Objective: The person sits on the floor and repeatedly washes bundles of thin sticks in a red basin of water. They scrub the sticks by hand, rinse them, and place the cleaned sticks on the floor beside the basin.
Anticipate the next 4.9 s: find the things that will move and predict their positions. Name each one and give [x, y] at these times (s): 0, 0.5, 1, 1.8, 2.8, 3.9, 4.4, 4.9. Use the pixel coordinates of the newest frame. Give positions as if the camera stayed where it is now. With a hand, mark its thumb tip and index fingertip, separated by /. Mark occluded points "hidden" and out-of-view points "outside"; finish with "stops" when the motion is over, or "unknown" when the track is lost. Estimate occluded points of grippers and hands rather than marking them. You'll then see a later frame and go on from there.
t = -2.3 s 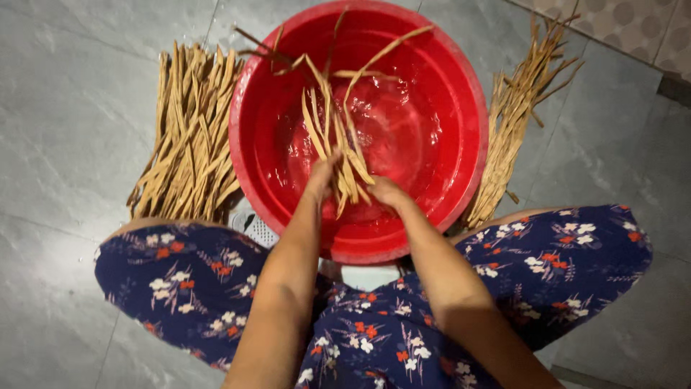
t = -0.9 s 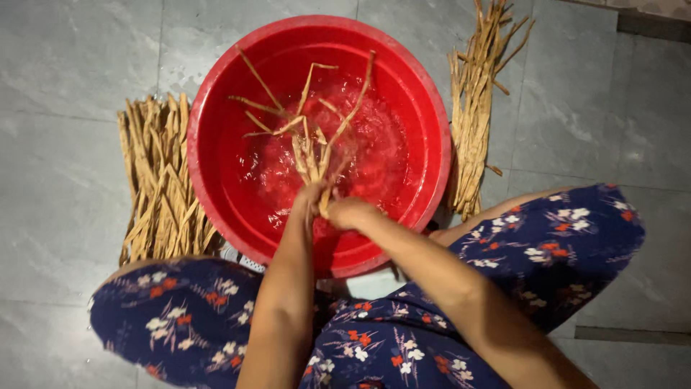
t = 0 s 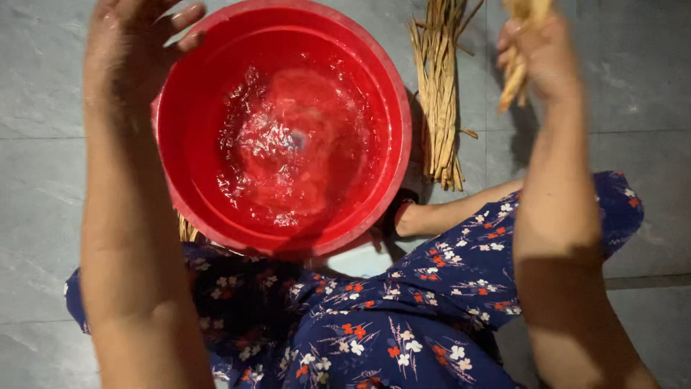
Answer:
bundle of thin tan sticks: [524, 27] [446, 74] hidden hidden hidden hidden hidden hidden
bundle of thin tan sticks: hidden hidden hidden [175, 202] [161, 192] hidden [257, 125] [272, 143]
left hand: outside [59, 55]/[66, 44] [18, 143]/[28, 153] [207, 218]/[180, 215] [179, 217]/[177, 223] unknown
right hand: [511, 25]/[509, 21] [446, 129]/[447, 127] [431, 52]/[439, 35] [348, 136]/[337, 107] [338, 140]/[318, 110] [332, 102]/[321, 78] [312, 123]/[321, 100] [319, 169]/[318, 169]

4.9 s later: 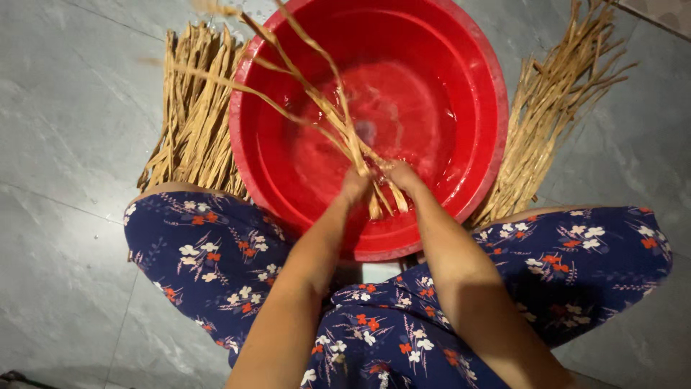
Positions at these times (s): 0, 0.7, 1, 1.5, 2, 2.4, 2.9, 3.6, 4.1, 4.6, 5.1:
bundle of thin tan sticks: [340, 121] [363, 105] [350, 96] [352, 58] [361, 79] [363, 89] [387, 91] [369, 102] [373, 119] [404, 130] [376, 148]
left hand: [379, 164]/[376, 162] [376, 166]/[376, 163] [342, 115]/[364, 128] [356, 68]/[389, 87] [373, 91]/[394, 110] [375, 103]/[396, 116] [392, 135]/[409, 148] [361, 109]/[386, 120] [372, 108]/[388, 117] [382, 111]/[402, 130] [366, 99]/[389, 102]
right hand: [373, 165]/[371, 164] [382, 144]/[388, 145] [347, 128]/[349, 121] [373, 88]/[361, 91] [377, 102]/[363, 100] [387, 96]/[383, 88] [387, 88]/[376, 88] [375, 106]/[373, 97] [376, 104]/[378, 90] [395, 80]/[385, 82] [382, 92]/[385, 75]

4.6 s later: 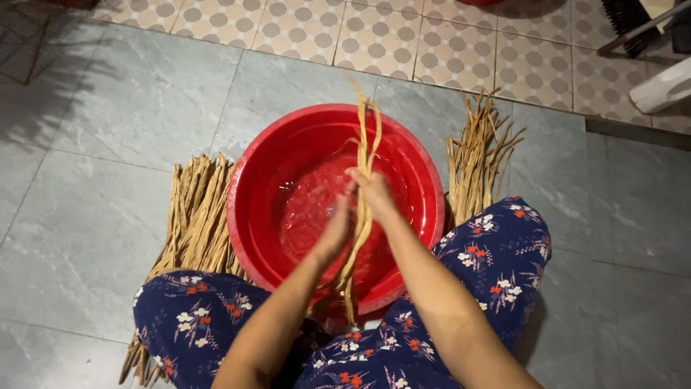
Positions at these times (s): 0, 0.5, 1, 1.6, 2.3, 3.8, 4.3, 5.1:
bundle of thin tan sticks: [364, 205] [347, 225] [347, 220] [375, 201] [339, 226] [346, 234] [350, 233] [345, 223]
left hand: [343, 193]/[363, 206] [331, 189]/[350, 189] [331, 178]/[346, 186] [354, 183]/[373, 193] [327, 172]/[355, 177] [321, 182]/[336, 171] [331, 172]/[341, 184] [319, 182]/[343, 184]
right hand: [348, 171]/[342, 174] [341, 181]/[342, 171] [338, 181]/[336, 170] [368, 146]/[360, 153] [331, 180]/[333, 174] [319, 189]/[320, 170] [342, 162]/[327, 176] [334, 178]/[332, 162]

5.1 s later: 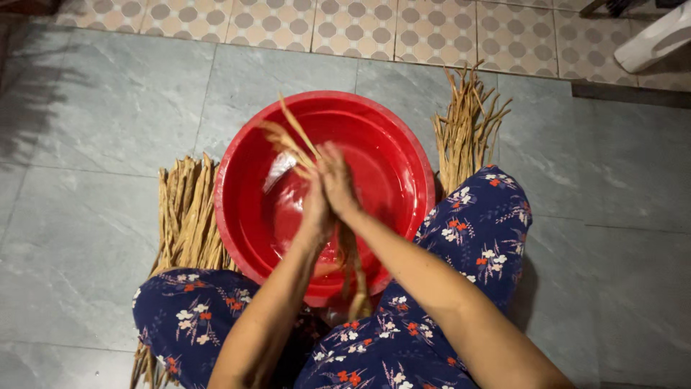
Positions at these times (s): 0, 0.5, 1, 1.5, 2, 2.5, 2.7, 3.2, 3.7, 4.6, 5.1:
bundle of thin tan sticks: [337, 211] [341, 212] [291, 183] [317, 160] [321, 167] [285, 181] [309, 160] [317, 168] [306, 166] [310, 148] [346, 170]
left hand: [306, 172]/[331, 172] [318, 168]/[341, 167] [243, 142]/[266, 136] [313, 176]/[338, 175] [322, 178]/[336, 175] [284, 162]/[294, 165] [304, 168]/[322, 174] [318, 186]/[342, 185] [311, 177]/[333, 181] [333, 192]/[327, 182] [349, 243]/[340, 227]
right hand: [321, 166]/[318, 151] [323, 167]/[324, 146] [302, 202]/[298, 199] [325, 170]/[325, 156] [328, 176]/[329, 159] [310, 199]/[301, 193] [325, 189]/[320, 193] [332, 181]/[329, 171] [325, 184]/[324, 169] [331, 188]/[322, 192] [363, 207]/[365, 206]

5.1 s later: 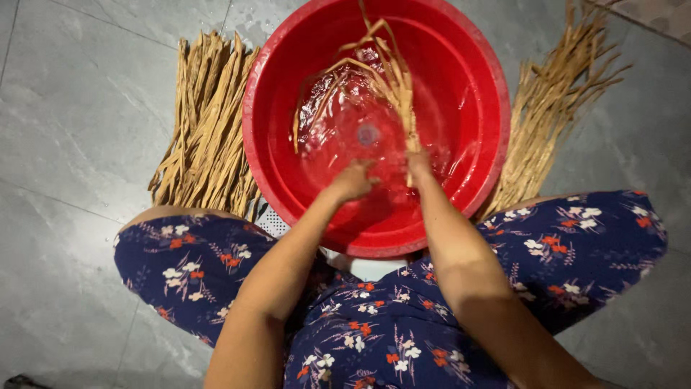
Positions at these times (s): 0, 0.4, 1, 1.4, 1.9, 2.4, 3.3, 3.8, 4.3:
bundle of thin tan sticks: [397, 95] [395, 113] [354, 143] [448, 90] [373, 103] [359, 124] [442, 44] [556, 135] outside
left hand: [378, 181]/[371, 160] [366, 168]/[343, 162] [342, 129]/[348, 133] [329, 92]/[334, 87] [330, 129]/[334, 134] [350, 148]/[354, 151] [279, 69]/[284, 66] [292, 100]/[295, 93] [294, 99]/[295, 89]
right hand: [403, 145]/[405, 144] [363, 179]/[364, 177] [400, 182]/[404, 179] [543, 134]/[531, 134] [394, 159]/[393, 158] [346, 187]/[350, 178] outside [577, 162]/[567, 168] outside

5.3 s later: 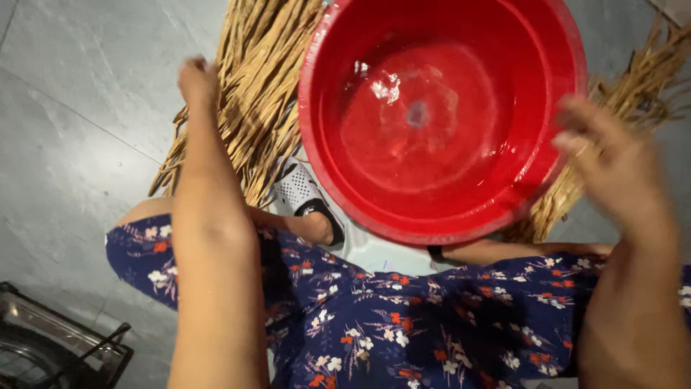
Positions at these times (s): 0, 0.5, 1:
left hand: [216, 57]/[202, 57] [261, 121]/[223, 94] [238, 96]/[233, 92]
right hand: [557, 141]/[568, 103] [470, 176]/[469, 145] [463, 161]/[462, 132]

